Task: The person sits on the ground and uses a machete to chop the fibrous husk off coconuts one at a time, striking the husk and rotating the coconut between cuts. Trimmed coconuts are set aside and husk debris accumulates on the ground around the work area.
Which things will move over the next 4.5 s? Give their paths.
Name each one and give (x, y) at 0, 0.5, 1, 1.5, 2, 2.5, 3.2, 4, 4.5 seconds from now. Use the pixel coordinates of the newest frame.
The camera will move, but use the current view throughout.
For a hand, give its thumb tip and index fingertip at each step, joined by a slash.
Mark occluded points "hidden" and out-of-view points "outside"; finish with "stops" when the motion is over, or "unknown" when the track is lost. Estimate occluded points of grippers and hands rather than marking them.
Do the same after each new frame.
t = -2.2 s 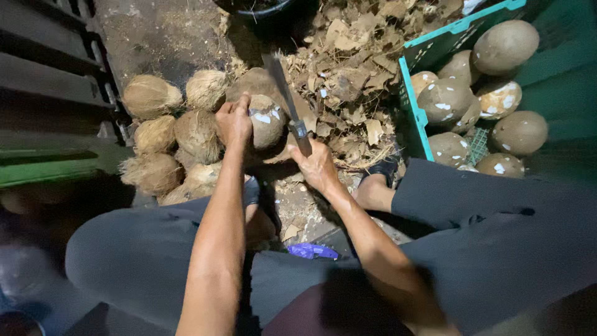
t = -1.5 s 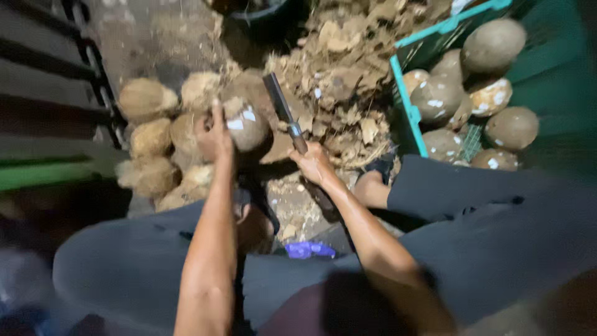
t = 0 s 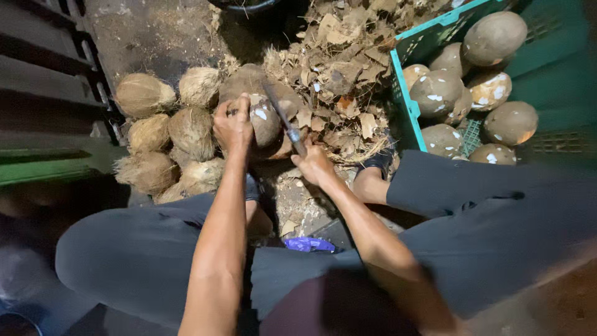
machete with wooden handle: (285, 121) (285, 131) (287, 117) (296, 113) (283, 123) (291, 120) (301, 98) (294, 119) (289, 132)
left hand: (246, 99)/(231, 104) (237, 101)/(226, 105) (243, 105)/(229, 107) (246, 106)/(229, 110) (240, 106)/(225, 112) (244, 108)/(229, 114) (238, 109)/(230, 115) (234, 108)/(226, 115) (217, 106)/(224, 109)
right hand: (298, 159)/(307, 152) (292, 163)/(299, 167) (288, 152)/(299, 155) (296, 152)/(303, 159) (288, 160)/(301, 166) (295, 156)/(305, 164) (295, 145)/(304, 157) (289, 152)/(301, 157) (290, 165)/(300, 172)

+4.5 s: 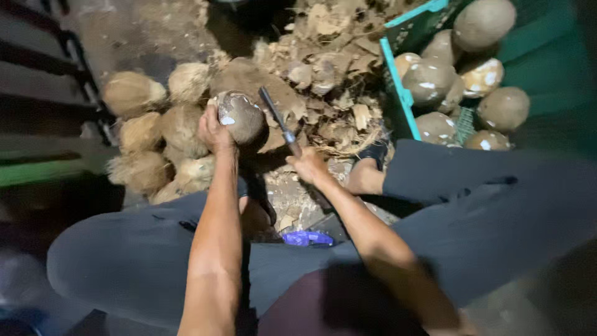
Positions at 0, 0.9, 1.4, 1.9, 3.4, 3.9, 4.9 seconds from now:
machete with wooden handle: (282, 124) (274, 108) (278, 98) (292, 75) (279, 94) (287, 113) (279, 101)
left hand: (207, 99)/(215, 102) (223, 93)/(212, 94) (225, 94)/(223, 94) (223, 92)/(223, 94) (226, 94)/(221, 97) (213, 98)/(216, 96) (220, 92)/(219, 97)
right hand: (284, 158)/(295, 163) (281, 141)/(289, 148) (280, 136)/(294, 148) (283, 132)/(293, 149) (284, 133)/(291, 143) (285, 153)/(295, 154) (286, 134)/(302, 145)

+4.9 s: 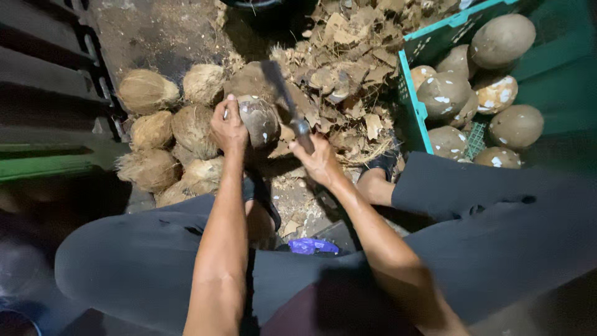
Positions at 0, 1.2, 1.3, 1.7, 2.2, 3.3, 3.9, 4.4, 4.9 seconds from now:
machete with wooden handle: (291, 108) (279, 121) (276, 121) (291, 107) (294, 102) (280, 122) (301, 94) (308, 89) (296, 104)
brown coconut with white nicks: (252, 121) (252, 123) (250, 123) (255, 121) (252, 127) (246, 125) (253, 122) (250, 125) (238, 117)
left hand: (233, 95)/(231, 100) (232, 100)/(232, 103) (231, 99)/(231, 102) (240, 101)/(239, 102) (238, 105)/(230, 106) (233, 104)/(225, 102) (240, 107)/(231, 103) (236, 107)/(229, 105) (251, 110)/(200, 110)
right hand: (296, 141)/(311, 153) (282, 153)/(292, 158) (285, 152)/(298, 160) (297, 142)/(304, 146) (290, 145)/(304, 159) (288, 162)/(298, 163) (293, 147)/(303, 157) (294, 142)/(301, 154) (289, 151)/(297, 157)

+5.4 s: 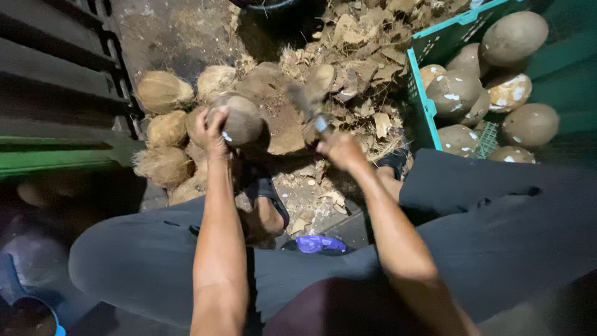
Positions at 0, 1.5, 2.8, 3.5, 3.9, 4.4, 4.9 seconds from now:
machete with wooden handle: (311, 112) (293, 119) (313, 106) (294, 112) (299, 109) (298, 122) (298, 117)
brown coconut with white nicks: (235, 119) (261, 124) (260, 123) (255, 119) (266, 120) stops
left hand: (223, 107)/(211, 102) (258, 101)/(248, 101) (277, 117)/(237, 103) (240, 100)/(232, 102) (262, 103)/(241, 102) (260, 107)/(245, 101) (266, 109)/(250, 101)
right hand: (322, 148)/(328, 153) (295, 152)/(304, 163) (306, 140)/(311, 146) (298, 148)/(307, 155) (301, 149)/(307, 156) (303, 158)/(317, 164) (300, 150)/(310, 158)

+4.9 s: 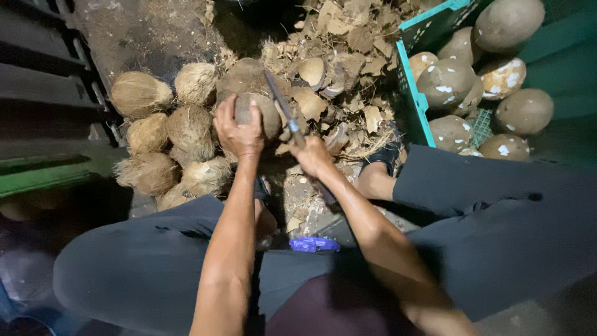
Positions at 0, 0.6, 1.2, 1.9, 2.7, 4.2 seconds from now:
machete with wooden handle: (286, 112) (282, 119) (284, 117) (294, 112) (271, 122) (300, 110)
brown coconut with white nicks: (254, 118) (242, 122) (253, 118) (258, 121) (226, 120) (462, 128)
left hand: (253, 106)/(235, 98) (228, 111)/(217, 97) (241, 90)/(238, 92) (251, 98)/(241, 94) (226, 100)/(192, 99) (252, 68)/(218, 34)
right hand: (291, 147)/(301, 154) (290, 152)/(303, 158) (299, 144)/(311, 153) (301, 141)/(312, 143) (281, 154)/(293, 152) (305, 143)/(312, 129)

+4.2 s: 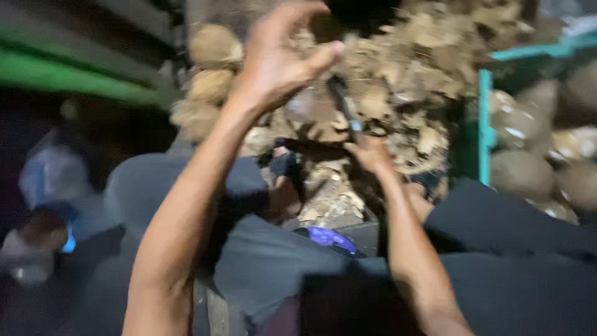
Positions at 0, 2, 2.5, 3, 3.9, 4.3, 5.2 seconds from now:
machete with wooden handle: (349, 112) (373, 114) (381, 97) (359, 89) (355, 100) (353, 99) (357, 87)
tan coconut with white patches: hidden hidden hidden (128, 4) (308, 85) (312, 93) (313, 93)
right hand: (343, 144)/(354, 134) (380, 150)/(398, 156) (384, 125)/(407, 124) (361, 127)/(369, 134) (343, 137)/(350, 142) (342, 137)/(349, 146) (344, 130)/(349, 145)

